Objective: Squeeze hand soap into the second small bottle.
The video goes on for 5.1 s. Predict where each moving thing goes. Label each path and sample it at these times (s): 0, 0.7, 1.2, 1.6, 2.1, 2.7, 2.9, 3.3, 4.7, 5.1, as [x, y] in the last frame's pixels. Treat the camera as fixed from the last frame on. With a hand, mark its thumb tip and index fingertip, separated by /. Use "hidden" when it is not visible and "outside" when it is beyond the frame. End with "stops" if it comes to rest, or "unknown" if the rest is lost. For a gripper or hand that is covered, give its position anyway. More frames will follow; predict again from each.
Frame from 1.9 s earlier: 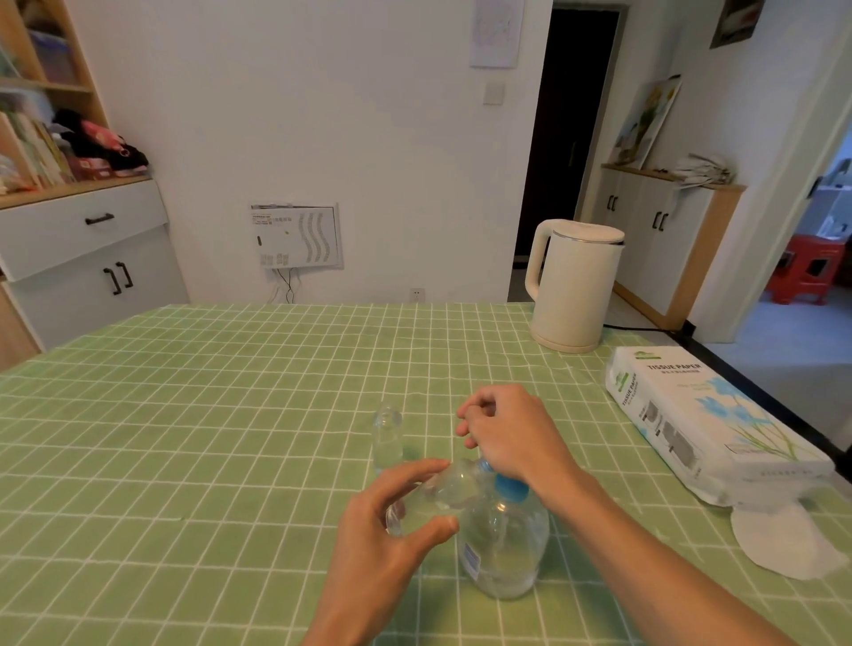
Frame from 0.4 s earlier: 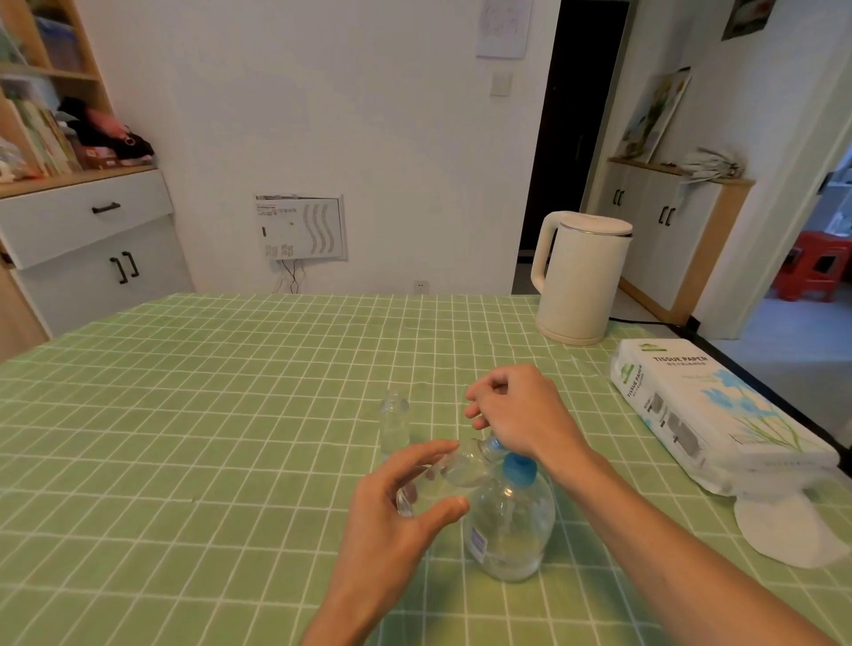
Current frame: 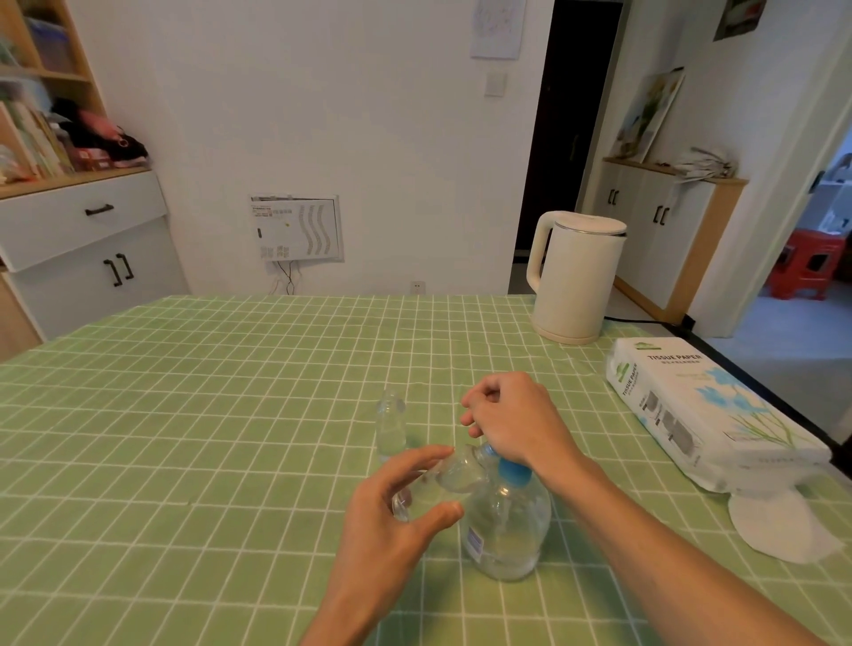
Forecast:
right hand: [477, 399]/[462, 416] [476, 396]/[462, 414] [475, 392]/[463, 412] [474, 396]/[468, 417] [476, 401]/[464, 421] [473, 394]/[462, 414] [475, 398]/[463, 419] [467, 382]/[458, 386] [467, 388]/[458, 405] [474, 397]/[460, 415]

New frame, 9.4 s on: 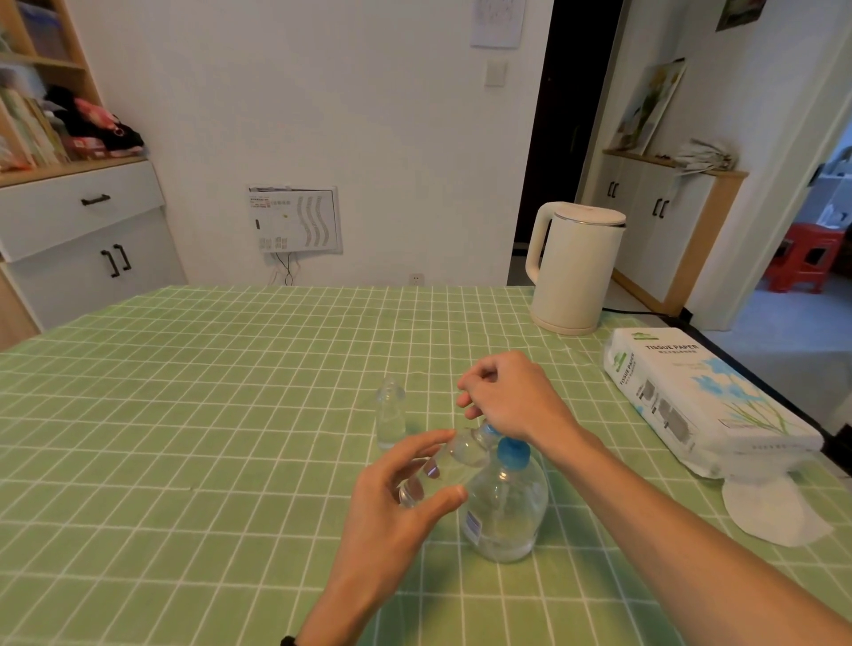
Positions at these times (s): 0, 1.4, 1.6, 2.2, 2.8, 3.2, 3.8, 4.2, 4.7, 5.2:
right hand: [471, 377]/[461, 396] [470, 372]/[457, 382] [474, 379]/[460, 393] [473, 374]/[461, 392] [469, 373]/[460, 389] [478, 385]/[460, 401] [473, 377]/[458, 394] [482, 339]/[462, 364] [521, 395]/[471, 461] [519, 420]/[486, 467]

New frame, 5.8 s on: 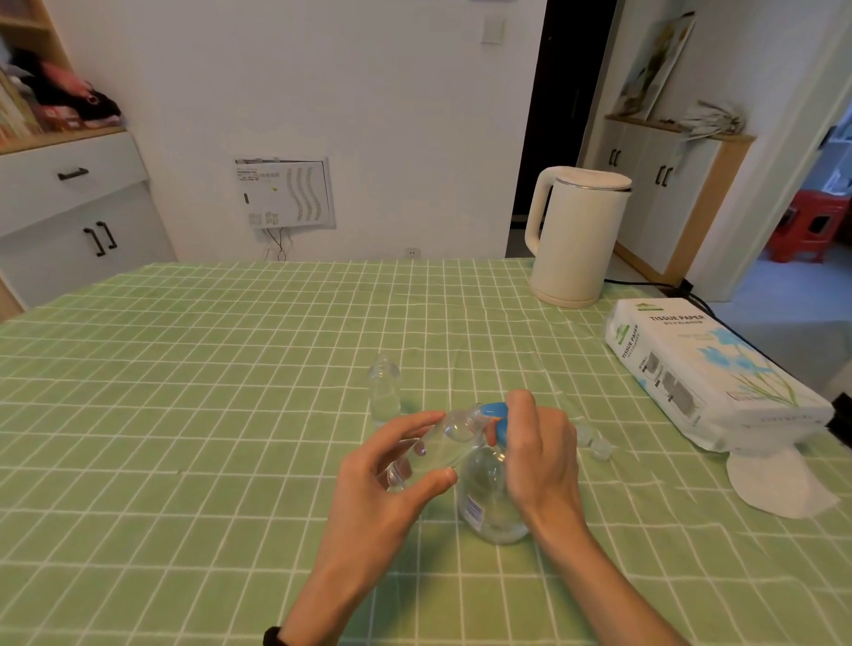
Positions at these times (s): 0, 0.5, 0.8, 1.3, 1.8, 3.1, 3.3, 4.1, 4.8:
right hand: [517, 397]/[481, 440] [523, 384]/[485, 448] [515, 400]/[480, 446] [522, 390]/[486, 444] [525, 379]/[481, 447] [520, 393]/[482, 444] stops

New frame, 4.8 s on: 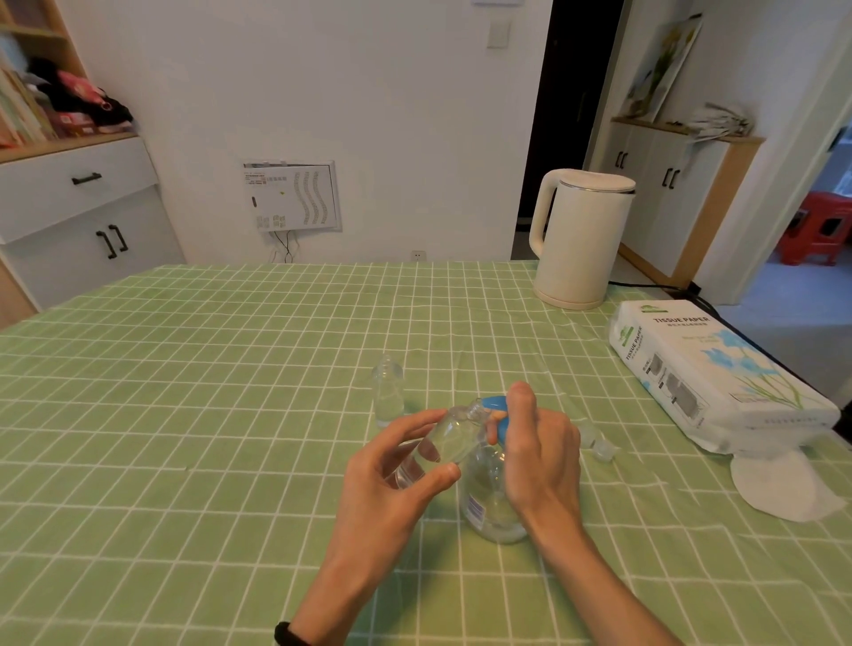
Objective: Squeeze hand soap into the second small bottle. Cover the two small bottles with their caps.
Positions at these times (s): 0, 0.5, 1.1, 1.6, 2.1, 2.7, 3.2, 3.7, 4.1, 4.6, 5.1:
small clear plastic bottle: [442, 446] [441, 446] [444, 446] [423, 457] [418, 466] [415, 509] [423, 521] [422, 537] stops
hand soap bottle with blue pump: [497, 481] [496, 481] [497, 480] [470, 404] stops
small translucent bottle cap: [604, 452] [604, 452] [604, 452] [604, 452] [604, 452] [605, 450] [498, 486] [469, 499] [471, 503] stops
left hand: [457, 468]/[450, 414] [456, 468]/[449, 414] [462, 467]/[454, 414] [435, 478]/[414, 429] [429, 500]/[408, 443] [426, 552]/[408, 485] [437, 554]/[427, 489] [443, 563]/[435, 494] [443, 565]/[435, 497] stops
right hand: [524, 389]/[487, 440] [525, 387]/[485, 439] [528, 383]/[481, 441] [490, 319]/[447, 366] [521, 332]/[527, 327] [597, 451]/[599, 439] [497, 490]/[487, 468] [476, 509]/[458, 485] [481, 519]/[450, 473] [472, 521]/[465, 484] [465, 528]/[460, 467]

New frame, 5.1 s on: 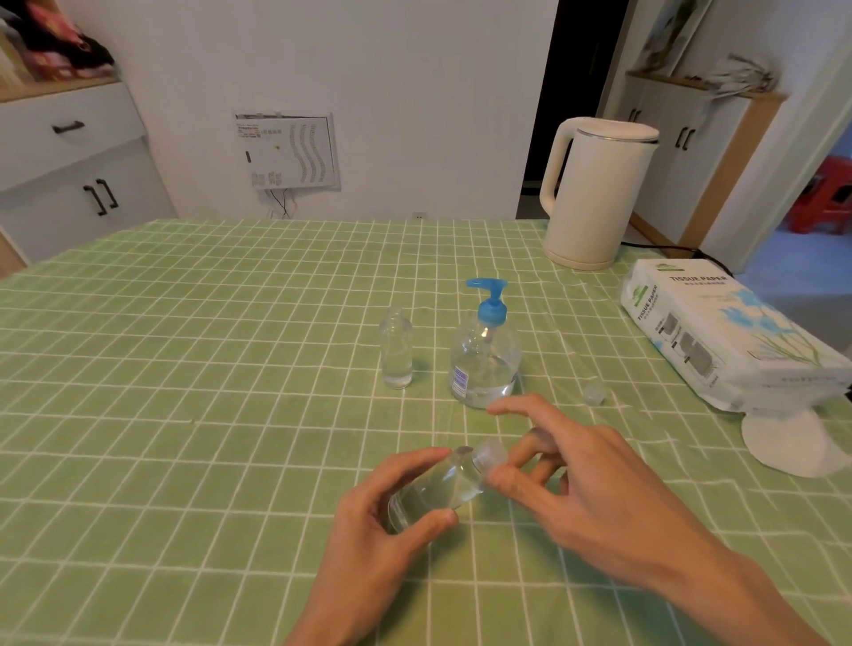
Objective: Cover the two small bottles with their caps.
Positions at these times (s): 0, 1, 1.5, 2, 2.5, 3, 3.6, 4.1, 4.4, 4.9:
small clear plastic bottle: [435, 490] [427, 468] [267, 394] stops
small clear plastic bottle: [397, 348] [397, 348] [397, 348] [397, 348] [397, 348] [400, 387] [450, 479] [452, 492] stops
small translucent bottle cap: [489, 457] [451, 430] [250, 357] stops
small translucent bottle cap: [594, 393] [594, 393] [594, 393] [599, 394] [600, 394] [596, 412] [520, 454] [511, 461] stops
left hand: [458, 518]/[450, 452] [439, 495]/[433, 434] [272, 416]/[266, 367] [374, 425]/[360, 384] [417, 368]/[377, 326] [420, 409]/[402, 370] [469, 511]/[461, 442] [470, 522]/[467, 456] stops
right hand: [483, 476]/[477, 418] [460, 456]/[446, 407] [600, 411]/[599, 372] [594, 398]/[591, 382] [591, 397]/[592, 381] [588, 416]/[586, 402] [524, 462]/[519, 434] [510, 474]/[502, 443] [513, 481]/[495, 438] [516, 484]/[497, 437]

